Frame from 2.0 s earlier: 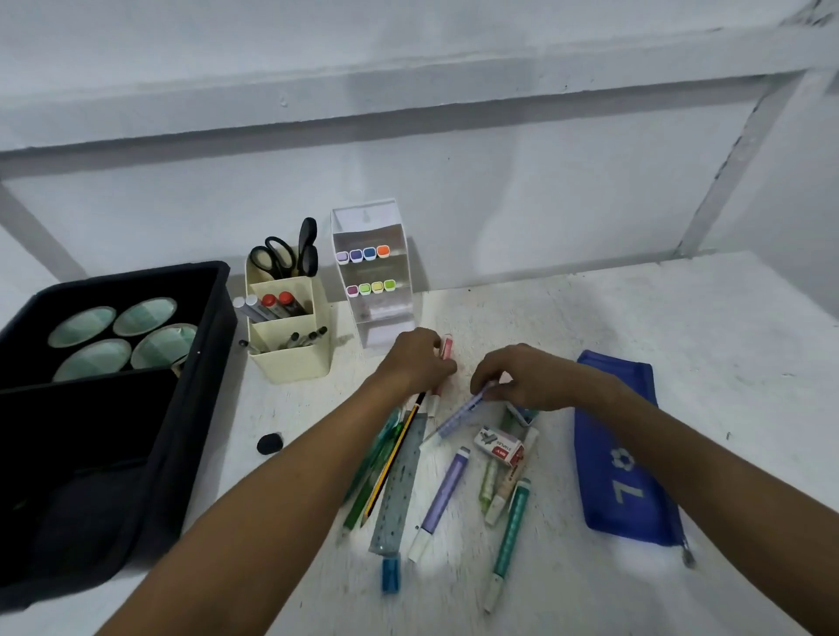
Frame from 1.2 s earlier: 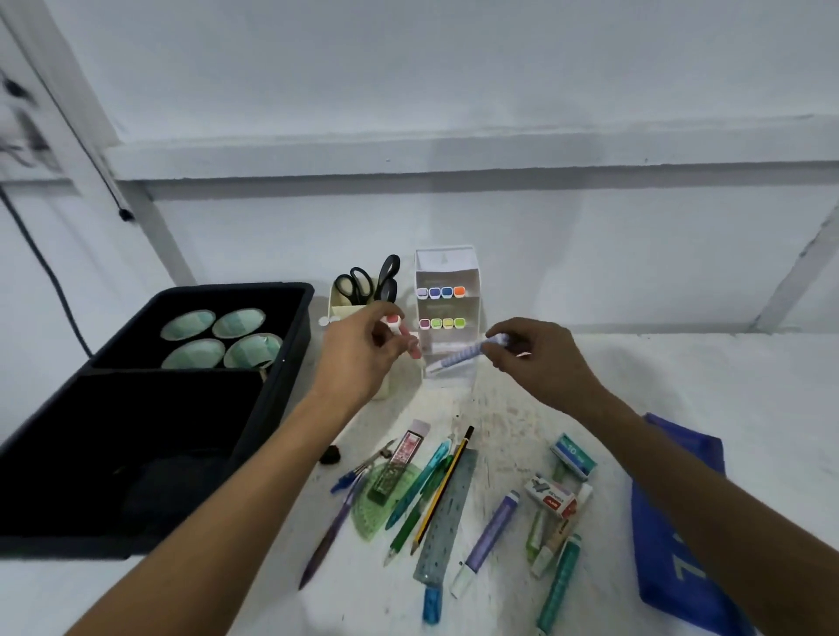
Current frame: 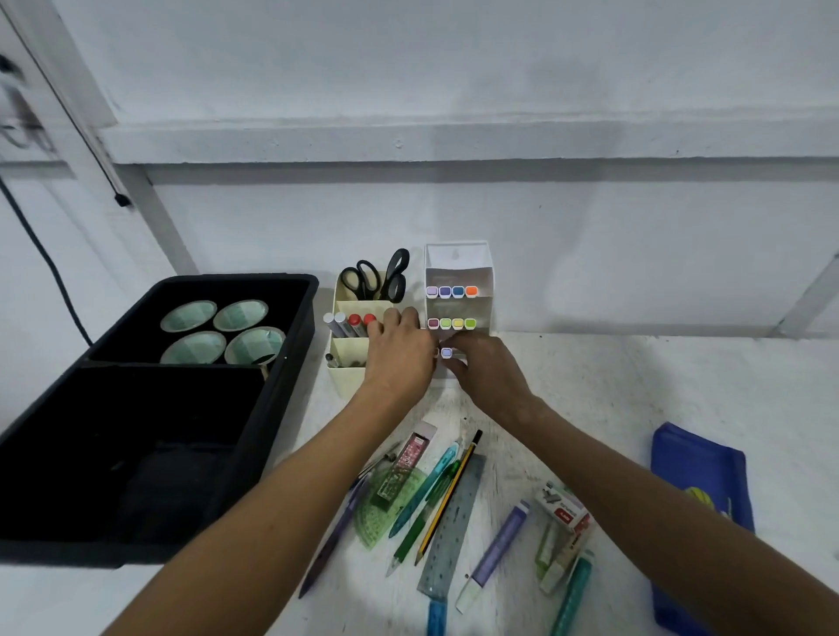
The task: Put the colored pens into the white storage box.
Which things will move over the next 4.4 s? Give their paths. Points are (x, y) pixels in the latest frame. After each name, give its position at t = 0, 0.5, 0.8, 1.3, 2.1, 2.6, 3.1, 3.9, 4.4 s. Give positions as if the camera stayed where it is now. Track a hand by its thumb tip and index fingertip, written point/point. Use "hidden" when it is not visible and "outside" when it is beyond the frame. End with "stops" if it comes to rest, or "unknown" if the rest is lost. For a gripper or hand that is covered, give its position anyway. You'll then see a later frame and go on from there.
purple marker: (496, 552) (496, 552) (496, 552) (496, 552) (484, 480) (426, 386) (443, 331) (458, 355) (457, 352)
green marker: (573, 595) (573, 595) (573, 595) (573, 595) (548, 533) (510, 397) (497, 352) (474, 352) (470, 353)
left hand: (432, 346)/(431, 331) (434, 349)/(431, 342) (434, 368)/(436, 330) (519, 533)/(505, 514) (490, 504)/(494, 445) (432, 365)/(425, 332) (456, 335)/(454, 308) (461, 351)/(462, 343) (457, 351)/(455, 345)
right hand: (443, 350)/(437, 342) (443, 352)/(439, 342) (457, 368)/(454, 346) (574, 569)/(566, 549) (557, 532)/(541, 513) (521, 423)/(509, 389) (502, 363)/(503, 345) (471, 355)/(464, 342) (467, 356)/(460, 340)

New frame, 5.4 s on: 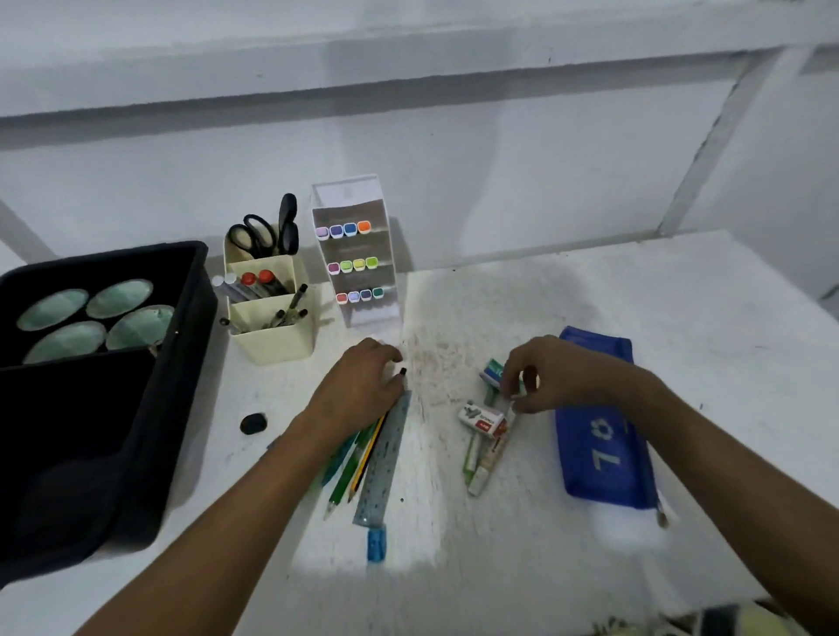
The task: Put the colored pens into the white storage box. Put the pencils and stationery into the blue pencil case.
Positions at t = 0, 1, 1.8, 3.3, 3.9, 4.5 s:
beige marker: (494, 450) (437, 339) (399, 294) (391, 291) stops
left hand: (401, 374)/(400, 354) (377, 375)/(363, 373) (367, 379)/(363, 361) (361, 373)/(366, 363) (419, 356)/(412, 344) (575, 406)/(557, 393)
right hand: (512, 407)/(503, 396) (463, 322)/(454, 316) (404, 301)/(399, 285) (388, 294)/(387, 280) (470, 343)/(470, 317) (624, 422)/(636, 426)

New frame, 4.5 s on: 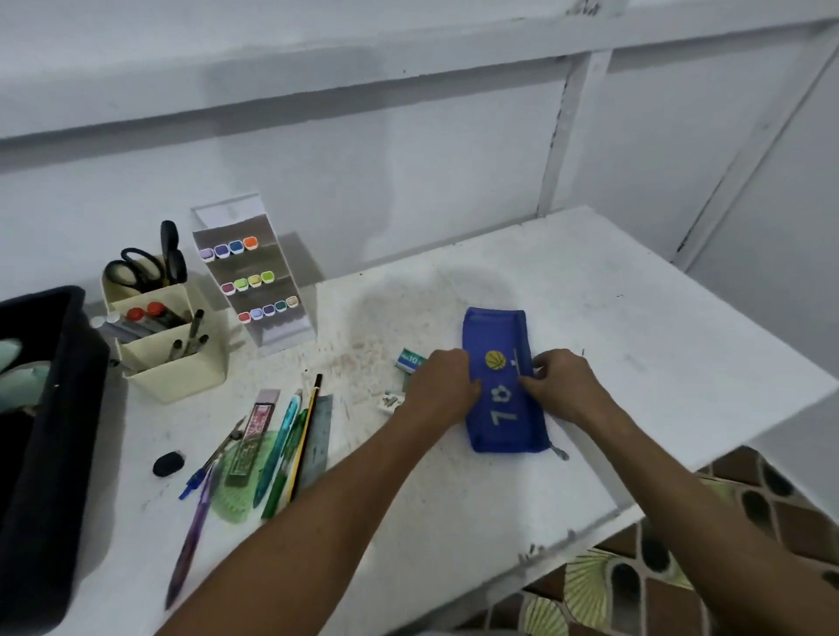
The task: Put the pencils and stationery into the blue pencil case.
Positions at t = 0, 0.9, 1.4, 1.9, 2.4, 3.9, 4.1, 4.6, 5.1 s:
blue pencil case: (501, 382) (366, 392) (322, 408) (315, 410) (316, 407) (317, 385) (318, 383) stops
clear gray ruler: (316, 443) (316, 443) (316, 443) (257, 447) (240, 464) hidden hidden hidden hidden
yellow and black pencil: (304, 433) (304, 433) (304, 433) (304, 433) (304, 433) (247, 454) (245, 445) (317, 364) (341, 387)
green protractor: (240, 485) (240, 485) (240, 485) (240, 485) (240, 485) (240, 485) (240, 485) (225, 492) (211, 498)
left hand: (479, 374)/(464, 366) (319, 391)/(314, 384) (286, 454)/(265, 471) (277, 490)/(261, 472) (211, 501)/(228, 501) (251, 459)/(243, 460) (239, 455)/(240, 468) (316, 357)/(315, 369) (315, 354)/(323, 366)
right hand: (520, 378)/(532, 380) (394, 353)/(390, 365) (339, 378)/(335, 355) (333, 383)/(318, 347) (326, 383)/(321, 351) (337, 363)/(331, 342) (341, 362)/(333, 339) (349, 351)/(338, 331) (346, 354)/(338, 335)

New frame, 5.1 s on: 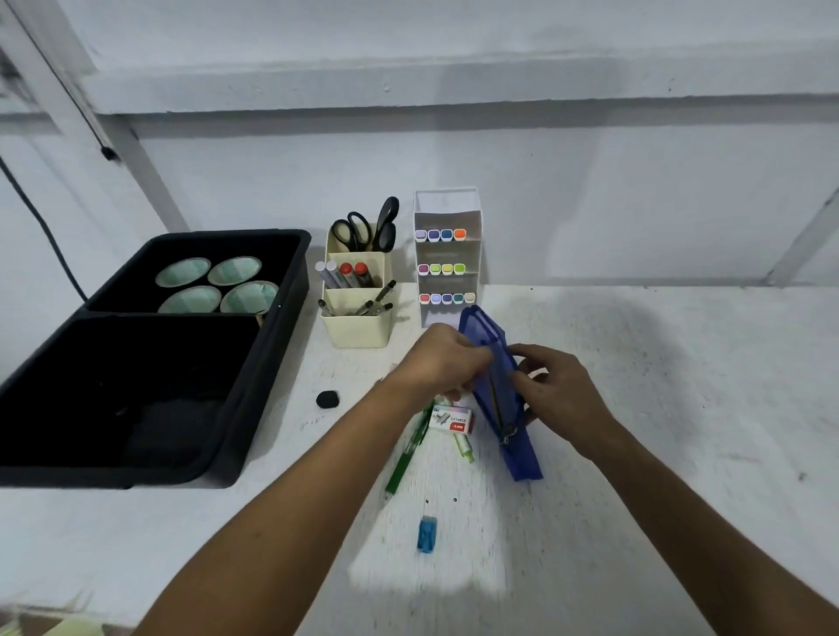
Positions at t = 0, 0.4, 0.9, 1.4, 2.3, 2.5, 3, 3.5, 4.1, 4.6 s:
green protractor: (360, 453) (361, 451) (373, 435) (474, 363) (475, 384) (475, 384) (475, 384) (475, 384) hidden hidden
purple pen: (328, 484) (328, 484) (328, 484) (332, 479) (340, 471) (340, 467) (468, 373) (509, 381) stops
dark green pen: (409, 450) (409, 450) (409, 450) (409, 450) (409, 450) (409, 450) (409, 450) (409, 450) (406, 453) (462, 359)
left hand: (482, 356)/(484, 371) (380, 403)/(369, 394) (372, 402)/(373, 390) (474, 332)/(472, 328) (365, 447)/(346, 434) (364, 451)/(355, 429) (471, 359)/(471, 363) (458, 357)/(454, 343) (426, 441)/(419, 422) (468, 351)/(463, 351)

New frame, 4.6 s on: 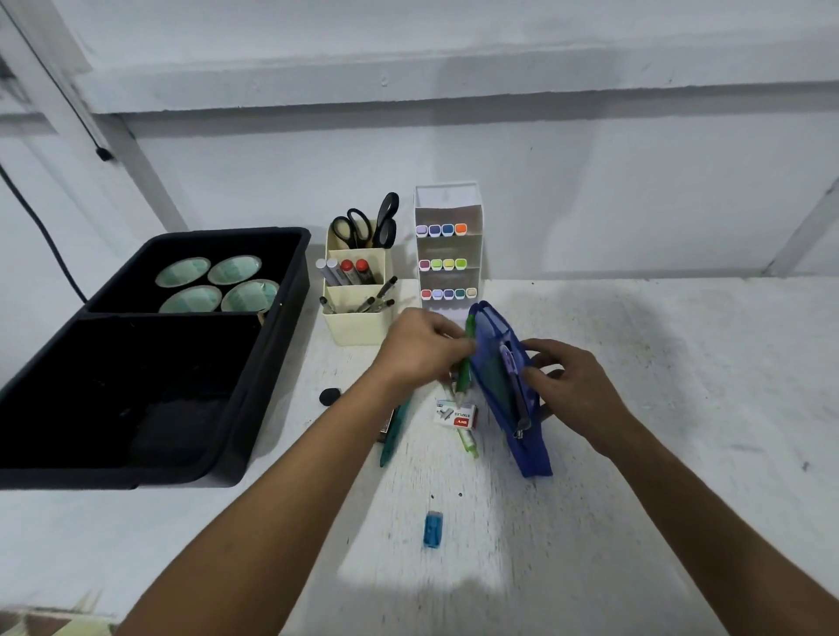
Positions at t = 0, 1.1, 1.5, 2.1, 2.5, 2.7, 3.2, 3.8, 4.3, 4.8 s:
dark green pen: (465, 354) (505, 386) (505, 386) hidden hidden hidden hidden hidden hidden hidden
teal pen: (393, 430) (398, 416) (416, 380) (518, 368) (520, 372) (520, 372) (520, 372) hidden hidden hidden
light green pen: (464, 428) (464, 428) (464, 428) (464, 428) (467, 430) (456, 432) (421, 327) (517, 378) (509, 381) (509, 381)
blue drawing compass: (353, 404) (353, 404) (353, 404) (353, 404) (353, 404) (353, 404) (353, 404) (353, 404) (371, 388) (424, 366)
left hand: (471, 346)/(465, 347) (415, 416)/(393, 407) (428, 374)/(423, 379) (494, 343)/(493, 354) (467, 386)/(444, 377) (456, 386)/(436, 377) (416, 311)/(419, 312) (503, 339)/(495, 354) (359, 393)/(347, 392) (431, 348)/(418, 369)
right hand: (521, 364)/(516, 341) (517, 367)/(512, 345) (517, 366)/(513, 343) (543, 363)/(537, 340) (538, 364)/(531, 341) (541, 364)/(534, 340) (533, 362)/(528, 340) (533, 365)/(527, 340) (518, 364)/(513, 341) (528, 364)/(522, 341)

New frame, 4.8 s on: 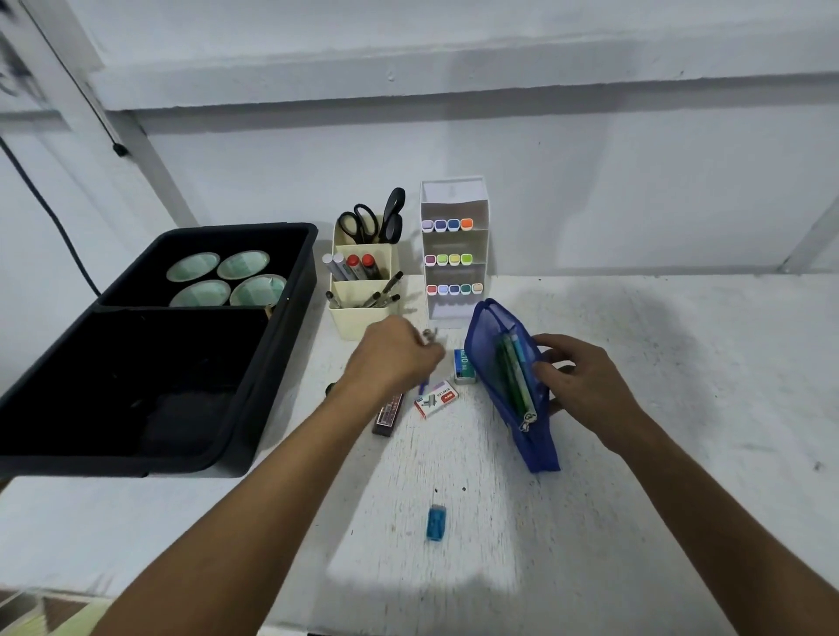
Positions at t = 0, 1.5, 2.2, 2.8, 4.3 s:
pencil lead case: (389, 412) (449, 343) (497, 378) stops
round black eraser: (330, 388) (330, 388) (339, 385) (347, 383) hidden
left hand: (436, 343)/(423, 363) (464, 341)/(450, 349) (401, 355)/(391, 339) (348, 384)/(351, 389) (446, 539)/(440, 497)
right hand: (534, 360)/(528, 337) (528, 362)/(523, 340) (523, 360)/(517, 337) (519, 365)/(514, 341) (522, 375)/(522, 345)

